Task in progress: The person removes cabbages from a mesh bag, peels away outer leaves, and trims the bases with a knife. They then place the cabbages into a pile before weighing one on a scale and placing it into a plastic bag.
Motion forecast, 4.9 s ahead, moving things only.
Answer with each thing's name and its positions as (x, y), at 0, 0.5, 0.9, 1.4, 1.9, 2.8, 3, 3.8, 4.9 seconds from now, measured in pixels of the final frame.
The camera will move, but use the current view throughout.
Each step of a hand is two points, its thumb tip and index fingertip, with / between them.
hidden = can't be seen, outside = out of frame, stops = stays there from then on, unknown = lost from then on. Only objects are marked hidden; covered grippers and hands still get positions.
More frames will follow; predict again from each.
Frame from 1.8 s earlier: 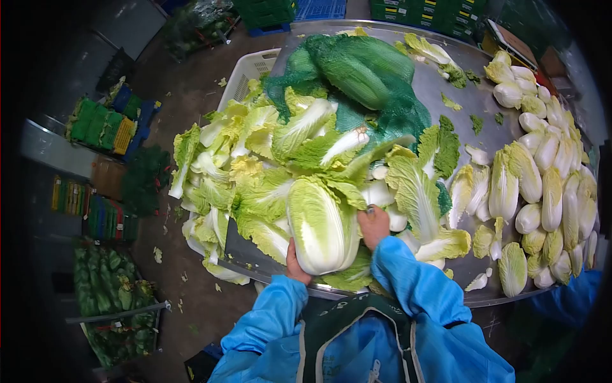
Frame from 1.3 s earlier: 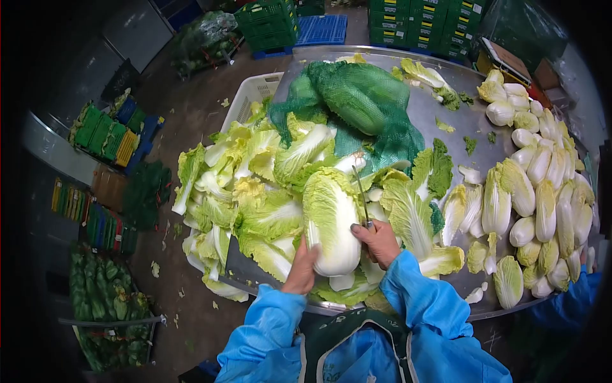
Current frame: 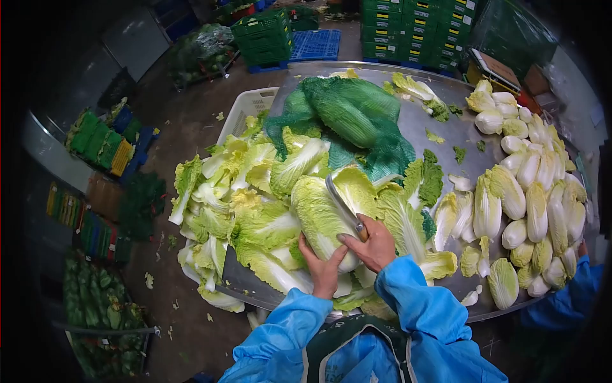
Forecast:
napa cabbage: (323, 220) (336, 231) (341, 234) (324, 223) (335, 217) (337, 256) (320, 245) (399, 213) (584, 208)
curved knife with wooden handle: (346, 208) (357, 213) (372, 212) (396, 211) (424, 209) (425, 201) (446, 214) (422, 227) (589, 239)
green cabbage leaf: hidden hidden (366, 226) (379, 215) (379, 215) hidden hidden hidden hidden
green cabbage leaf: hidden hidden hidden hidden hidden (385, 227) (393, 234) (438, 228) hidden
left hand: (343, 247)/(308, 231) (344, 248)/(317, 238) (343, 249)/(319, 238) (328, 243)/(313, 231) (322, 232)/(337, 219) (314, 285)/(333, 255) (293, 263)/(333, 236) (373, 225)/(385, 211) (460, 208)/(453, 202)
right hand: (345, 234)/(360, 216) (357, 234)/(362, 226) (373, 221)/(374, 217) (370, 237)/(386, 214) (390, 226)/(397, 213) (400, 212)/(400, 215) (427, 208)/(420, 208) (413, 251)/(406, 240) (585, 229)/(580, 231)

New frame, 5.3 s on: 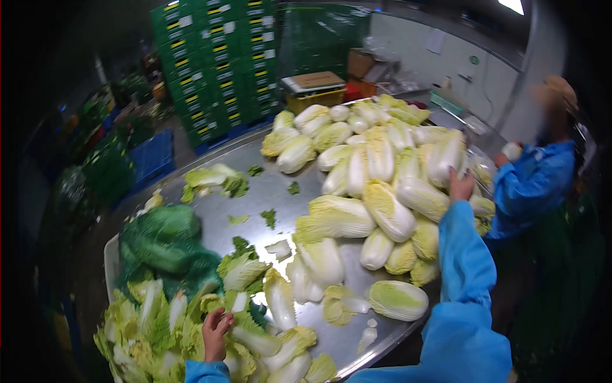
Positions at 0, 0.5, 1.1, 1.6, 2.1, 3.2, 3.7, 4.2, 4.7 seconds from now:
napa cabbage: (446, 158) (434, 160) (434, 160) (441, 158) (442, 151) (216, 258) (201, 269) (233, 281) (214, 287)
curved knife with wooden handle: (441, 177) (389, 170) (390, 187) (459, 162) (464, 171) (316, 244) (232, 266) (295, 242) (259, 274)
pale yellow cabbage leaf: hidden hidden hidden hidden hidden (282, 251) (253, 303) hidden hidden
left hand: (225, 318)/(222, 310) (180, 283)/(177, 280) (150, 261)/(152, 263) (249, 193)/(248, 185) (436, 169)/(420, 157) (210, 283)/(226, 259) (211, 293)/(210, 274) (223, 301)/(243, 284) (216, 298)/(231, 283)
right hand: (450, 169)/(461, 169) (373, 192)/(376, 188) (380, 200)/(390, 194) (445, 165)/(448, 175) (447, 173)/(447, 175) (295, 268)/(297, 265) (225, 295)/(228, 280) (276, 257)/(276, 266) (244, 299)/(251, 285)

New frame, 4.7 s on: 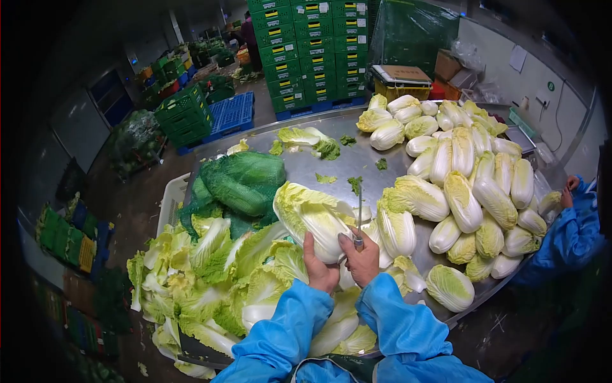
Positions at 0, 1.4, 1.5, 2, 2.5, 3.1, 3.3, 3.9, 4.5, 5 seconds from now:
napa cabbage: (312, 222) (329, 218) (339, 221) (366, 233) (333, 297) (387, 289) (475, 225) (576, 151) (549, 137) (561, 160)
curved knife with wooden handle: (360, 218) (372, 198) (370, 205) (410, 213) (390, 266) (436, 279) (439, 306) hidden hidden hidden
pale yellow cabbage leaf: hidden (333, 211) (334, 216) (347, 225) (350, 245) (350, 245) (350, 245) hidden hidden hidden
left hand: (308, 234)/(323, 225) (314, 242)/(325, 229) (318, 245)/(327, 232) (332, 258)/(329, 240) (293, 291)/(323, 270) (320, 272)/(338, 248) (401, 226)/(407, 203) (553, 140)/(547, 138) (531, 141)/(518, 130) (538, 171)/(531, 162)
right hand: (340, 237)/(346, 228) (355, 227)/(353, 217) (359, 233)/(354, 223) (388, 233)/(385, 236) (381, 277)/(386, 257) (405, 304)/(402, 302) (432, 311)/(434, 296) (544, 278)/(543, 279) (566, 195)/(564, 193) (566, 193)/(566, 192)

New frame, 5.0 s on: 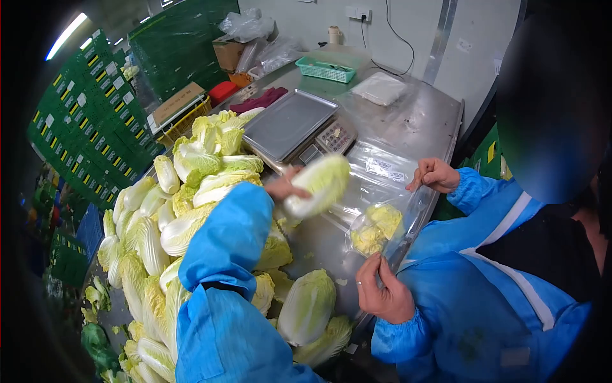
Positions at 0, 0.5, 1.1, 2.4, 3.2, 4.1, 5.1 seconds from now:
napa cabbage: (318, 186) (340, 199) (340, 199) (340, 199) (291, 114) (279, 130) (279, 128)
left hand: (308, 195)/(301, 169) (351, 171)/(345, 146) (352, 156)/(343, 136) (336, 200)/(325, 194) (292, 119)/(289, 117) (250, 119)/(222, 122) (284, 131)/(270, 135)
right hand: (380, 259)/(381, 258) (417, 257)/(371, 233) (403, 253)/(372, 239) (378, 253)/(383, 244) (379, 242)/(371, 233) (378, 245)/(374, 240) (384, 255)/(376, 246)

